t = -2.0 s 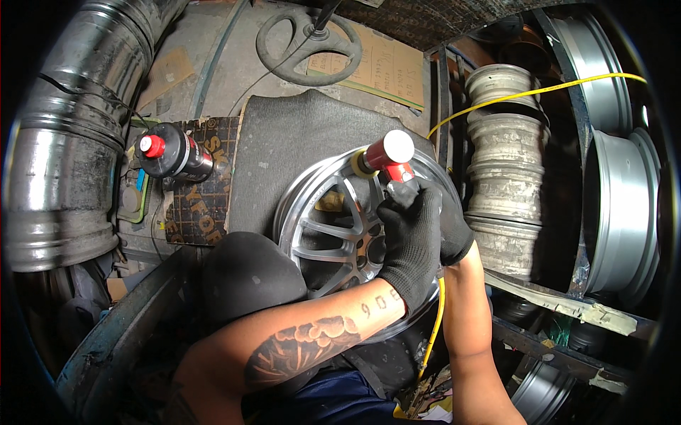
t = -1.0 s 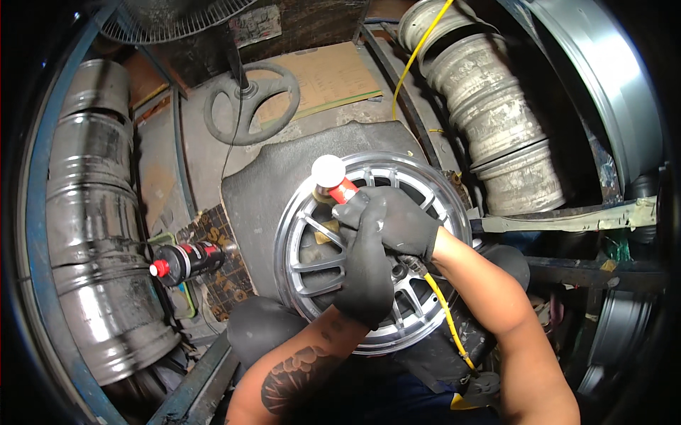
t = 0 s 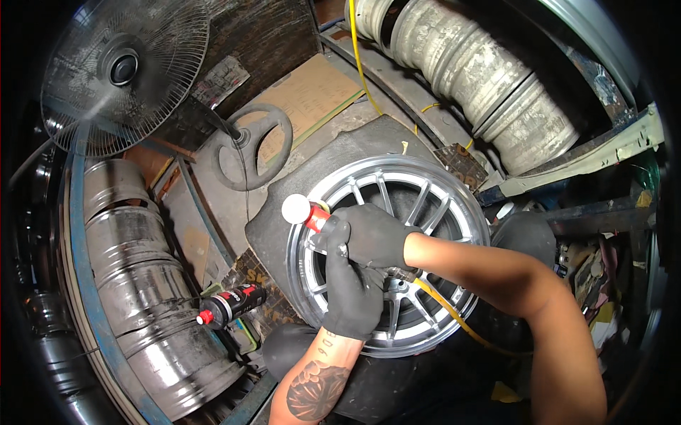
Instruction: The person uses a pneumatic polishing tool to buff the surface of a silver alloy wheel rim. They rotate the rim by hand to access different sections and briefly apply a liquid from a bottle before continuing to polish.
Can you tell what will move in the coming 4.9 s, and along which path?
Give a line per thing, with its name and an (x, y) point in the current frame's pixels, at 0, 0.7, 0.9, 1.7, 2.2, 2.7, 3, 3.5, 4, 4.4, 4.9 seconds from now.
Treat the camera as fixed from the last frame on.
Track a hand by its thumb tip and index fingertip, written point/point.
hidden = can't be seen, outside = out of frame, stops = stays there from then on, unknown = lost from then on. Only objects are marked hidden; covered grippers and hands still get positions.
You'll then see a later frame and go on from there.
red pneumatic polisher: (311, 216) (300, 226) (302, 232) (329, 202) (318, 212) (318, 222) (328, 196) (318, 229) (311, 232) (321, 209) (336, 177)
left hand: (341, 226)/(362, 213) (366, 250)/(353, 224) (375, 256)/(355, 227) (366, 212)/(373, 213) unknown
right hand: (324, 243)/(337, 238) (319, 254)/(331, 251) (314, 260)/(330, 251) (342, 244)/(348, 230) (340, 251)/(346, 236) (330, 255)/(337, 246) (337, 239)/(348, 227) (327, 256)/(338, 247) (317, 259)/(337, 253) (329, 242)/(345, 234) (361, 208)/(358, 205)

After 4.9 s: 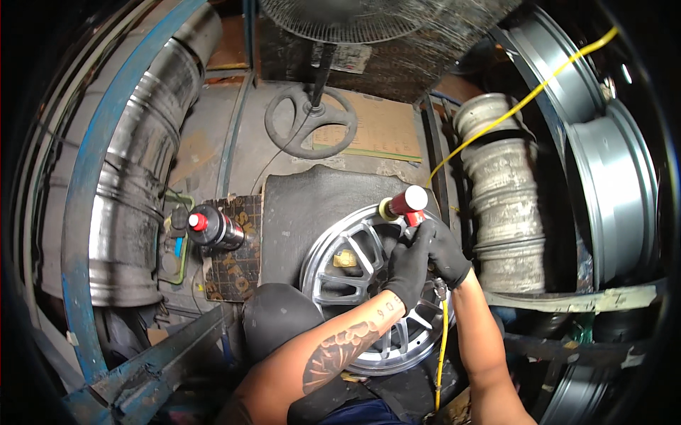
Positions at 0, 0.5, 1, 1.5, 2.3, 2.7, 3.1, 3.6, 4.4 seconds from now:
red pneumatic polisher: (409, 207) (385, 212) (385, 210) (388, 212) (386, 212) (383, 215) (406, 221) (383, 216) (485, 197)
left hand: (424, 224)/(428, 231) (404, 223)/(410, 229) (412, 224)/(418, 231) (416, 226)/(420, 232) (414, 228)/(419, 234) (415, 230)/(421, 235) (419, 231)/(424, 237) (421, 234)/(426, 240) (452, 241)/(447, 226)
right hand: (412, 240)/(406, 236) (395, 245)/(386, 233) (395, 240)/(388, 224) (395, 246)/(390, 232) (392, 244)/(388, 246) (394, 248)/(389, 245) (406, 257)/(407, 256) (389, 252)/(384, 250) (473, 220)/(461, 209)

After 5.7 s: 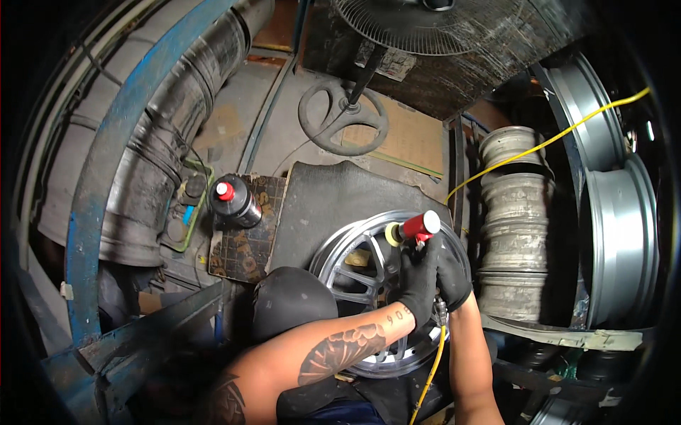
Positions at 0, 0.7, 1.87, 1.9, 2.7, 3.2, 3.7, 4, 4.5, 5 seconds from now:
red pneumatic polisher: (419, 228) (403, 218) (387, 220) (387, 220) (388, 228) (378, 222) (408, 229) (392, 226) (396, 226) (382, 229)
left hand: (429, 237)/(426, 242) (402, 241)/(413, 247) (397, 231)/(408, 243) (396, 232)/(407, 243) (390, 239)/(402, 244) (395, 235)/(410, 243) (420, 247)/(419, 260) (410, 245)/(413, 249) (409, 238)/(415, 249) (398, 240)/(407, 248)
right hand: (424, 247)/(413, 246) (408, 237)/(404, 237) (397, 238)/(391, 246) (396, 238)/(391, 246) (389, 250)/(383, 255) (386, 239)/(380, 255) (401, 255)/(393, 254) (394, 253)/(385, 255) (391, 247)/(385, 248) (382, 253)/(377, 252)

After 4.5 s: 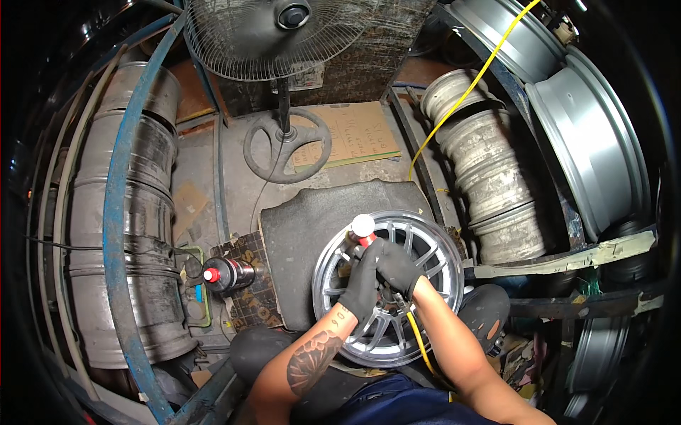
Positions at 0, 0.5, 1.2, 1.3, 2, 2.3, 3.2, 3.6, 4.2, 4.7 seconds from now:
red pneumatic polisher: (363, 232) (353, 239) (360, 229) (366, 226) (443, 299) (435, 404) (444, 391) stops
silver spoked alloy wheel rim: (387, 289) (387, 289) (387, 289) (387, 289) (387, 287) (390, 288) (374, 281) (375, 281) (373, 274) (374, 272)
left hand: (373, 242)/(386, 246) (364, 248)/(379, 248) (372, 238)/(383, 240) (375, 235)/(385, 239) (444, 341)/(431, 318) (417, 358)/(408, 351) (328, 302)/(299, 273) (328, 286)/(304, 266) (328, 256)/(314, 240) (317, 273)/(318, 262)
right hand: (363, 255)/(362, 255) (360, 261)/(358, 260) (364, 254)/(361, 253) (368, 251)/(366, 251) (433, 324)/(426, 309) (438, 415)/(438, 405) (419, 281)/(423, 275) (403, 292)/(416, 285) (398, 300)/(416, 295) (401, 297)/(415, 292)

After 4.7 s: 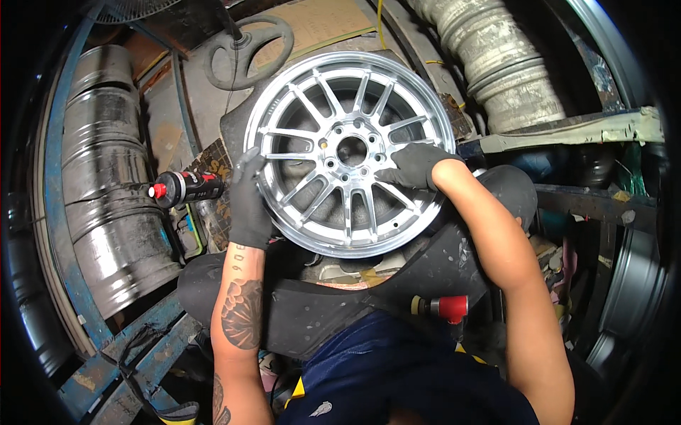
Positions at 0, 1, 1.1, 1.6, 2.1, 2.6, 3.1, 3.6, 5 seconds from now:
left hand: (256, 158)/(262, 147) (261, 158)/(262, 149) (262, 159)/(262, 150) (262, 157)/(262, 149) (261, 156)/(259, 148) (261, 156)/(261, 148) (263, 158)/(260, 150) (263, 167)/(261, 153) (276, 164)/(262, 150)

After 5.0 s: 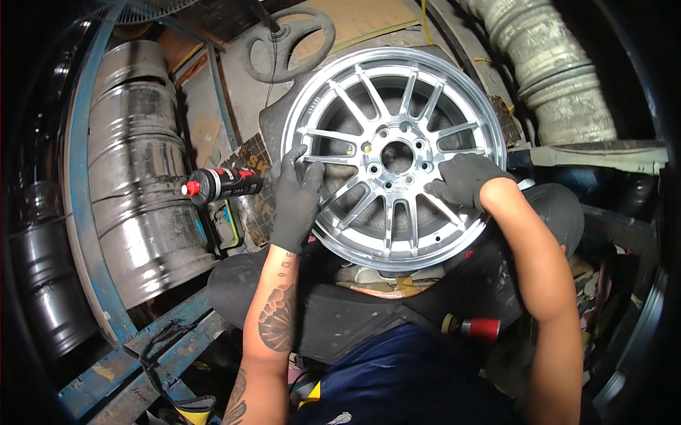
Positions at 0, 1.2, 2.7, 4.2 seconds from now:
black polish bottle with red cap: (223, 184) (223, 184) (244, 170) (207, 195)
left hand: (317, 165)/(303, 150) (325, 165)/(308, 148) (220, 157)/(237, 152) (198, 190)/(239, 139)
right hand: (428, 186)/(453, 183) (427, 186)/(455, 178) (429, 173)/(440, 164) (374, 254)/(356, 206)

